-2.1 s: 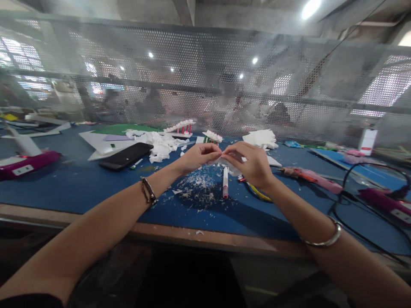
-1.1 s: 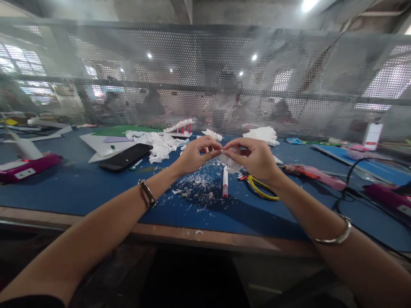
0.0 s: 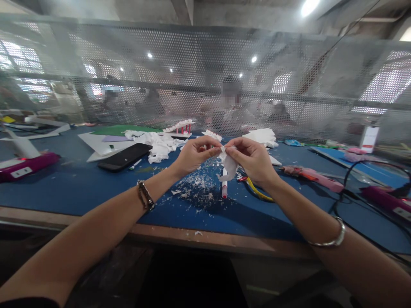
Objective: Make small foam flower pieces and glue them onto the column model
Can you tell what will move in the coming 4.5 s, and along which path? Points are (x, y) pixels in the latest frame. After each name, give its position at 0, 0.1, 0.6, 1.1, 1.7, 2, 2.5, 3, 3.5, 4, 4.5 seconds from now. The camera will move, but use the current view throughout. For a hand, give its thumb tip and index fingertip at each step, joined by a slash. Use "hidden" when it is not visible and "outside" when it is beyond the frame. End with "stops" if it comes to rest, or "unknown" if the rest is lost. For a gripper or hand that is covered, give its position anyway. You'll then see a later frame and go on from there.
left hand: (226, 150)/(221, 152) (226, 151)/(220, 152) (226, 149)/(220, 149) (226, 150)/(229, 149) (225, 149)/(226, 149) (225, 150)/(223, 150) (227, 149)/(223, 150) (222, 147)/(220, 152) (224, 152)/(220, 156) (223, 154)/(223, 156) (226, 154)/(228, 154)
right hand: (226, 149)/(226, 150) (226, 150)/(226, 151) (226, 150)/(228, 150) (230, 149)/(230, 151) (229, 150)/(226, 150) (228, 149)/(227, 150) (229, 147)/(230, 150) (222, 158)/(221, 151) (225, 155)/(221, 153) (225, 153)/(225, 154) (227, 151)/(227, 153)

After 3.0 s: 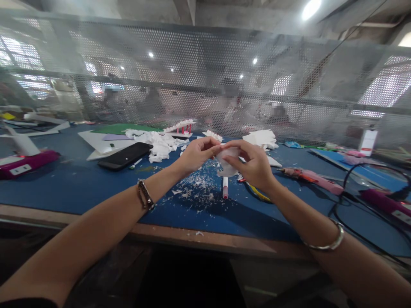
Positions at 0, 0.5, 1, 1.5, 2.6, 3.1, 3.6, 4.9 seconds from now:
right hand: (223, 159)/(222, 152) (226, 155)/(222, 154) (226, 154)/(226, 155) (228, 151)/(228, 154) (229, 149)/(230, 150) (230, 148)/(231, 149) (231, 149)/(227, 148) (227, 154)/(219, 153)

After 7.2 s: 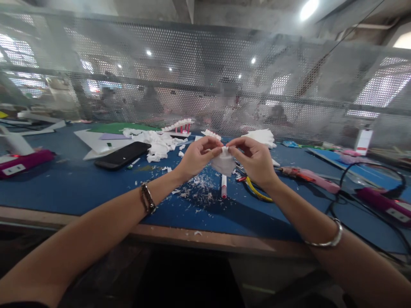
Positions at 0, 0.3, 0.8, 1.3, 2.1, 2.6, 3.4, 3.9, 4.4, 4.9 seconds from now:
thin white foam piece: (224, 162) (225, 164) (227, 167) (218, 163) (216, 152) (220, 153) (221, 158) (225, 165) (223, 170) (228, 166)
left hand: (222, 149)/(222, 147) (222, 151)/(224, 152) (225, 152)/(231, 150) (220, 148)/(224, 149) (214, 145)/(216, 147) (222, 151)/(227, 152) (219, 149)/(218, 150) (223, 154)/(219, 155) (225, 156)/(226, 157) (230, 158)/(232, 158)
right hand: (229, 149)/(228, 149) (228, 152)/(227, 152) (230, 151)/(226, 153) (224, 154)/(230, 144) (216, 160)/(219, 148) (224, 153)/(221, 151) (225, 153)/(227, 159) (225, 152)/(220, 146) (225, 153)/(228, 161) (233, 141)/(240, 153)

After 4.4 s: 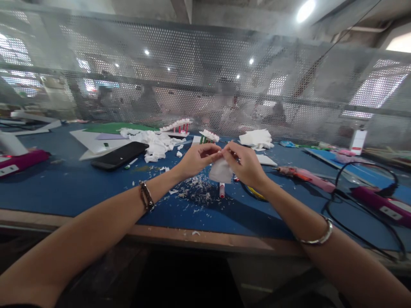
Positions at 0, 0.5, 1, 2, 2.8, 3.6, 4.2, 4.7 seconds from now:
thin white foam piece: (221, 169) (226, 166) (219, 160) (220, 167) stops
left hand: (222, 156)/(224, 157) (227, 158)/(230, 158) (217, 150)/(215, 150) (220, 155)/(217, 159) (219, 155)/(216, 155) (220, 154)/(220, 153) stops
right hand: (223, 152)/(226, 161) (231, 141)/(238, 153) (227, 151)/(226, 154) (220, 155)/(218, 152) (222, 152)/(225, 154) stops

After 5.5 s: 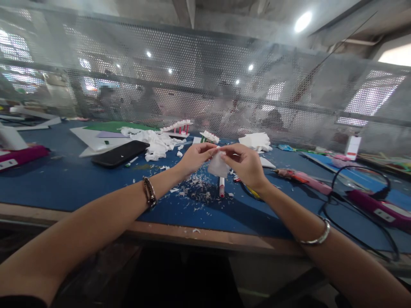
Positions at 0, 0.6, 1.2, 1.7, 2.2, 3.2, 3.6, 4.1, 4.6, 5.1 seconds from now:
left hand: (219, 150)/(219, 152) (222, 154)/(221, 156) (222, 151)/(224, 152) (223, 150)/(219, 153) (223, 149)/(220, 150) (222, 149)/(226, 148) (226, 153)/(229, 152) (224, 149)/(227, 151) (223, 151)/(227, 155) (222, 151)/(225, 155)
right hand: (223, 156)/(219, 152) (224, 154)/(221, 158) (225, 151)/(229, 154) (226, 149)/(227, 148) (228, 150)/(228, 152) (228, 150)/(227, 150) (227, 152)/(229, 152) (223, 155)/(220, 152) (227, 154)/(221, 155) (225, 157)/(221, 151)

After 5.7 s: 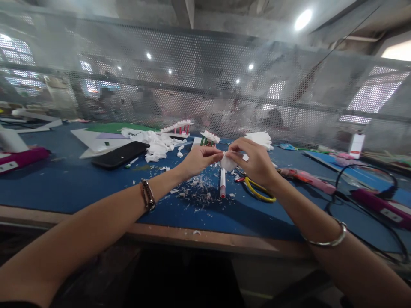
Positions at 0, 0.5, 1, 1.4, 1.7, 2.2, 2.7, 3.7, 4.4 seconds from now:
left hand: (223, 157)/(227, 160) (227, 158)/(228, 157) (221, 152)/(226, 152) (223, 150)/(220, 147) (221, 149)/(224, 149) (224, 152)/(228, 149) (226, 152)/(225, 155) (222, 157)/(222, 162) (223, 155)/(220, 159)
right hand: (227, 154)/(230, 157) (226, 155)/(230, 157) (226, 152)/(226, 151) (227, 150)/(228, 151) (229, 149)/(228, 149) (227, 152)/(232, 152) (225, 157)/(219, 155) stops

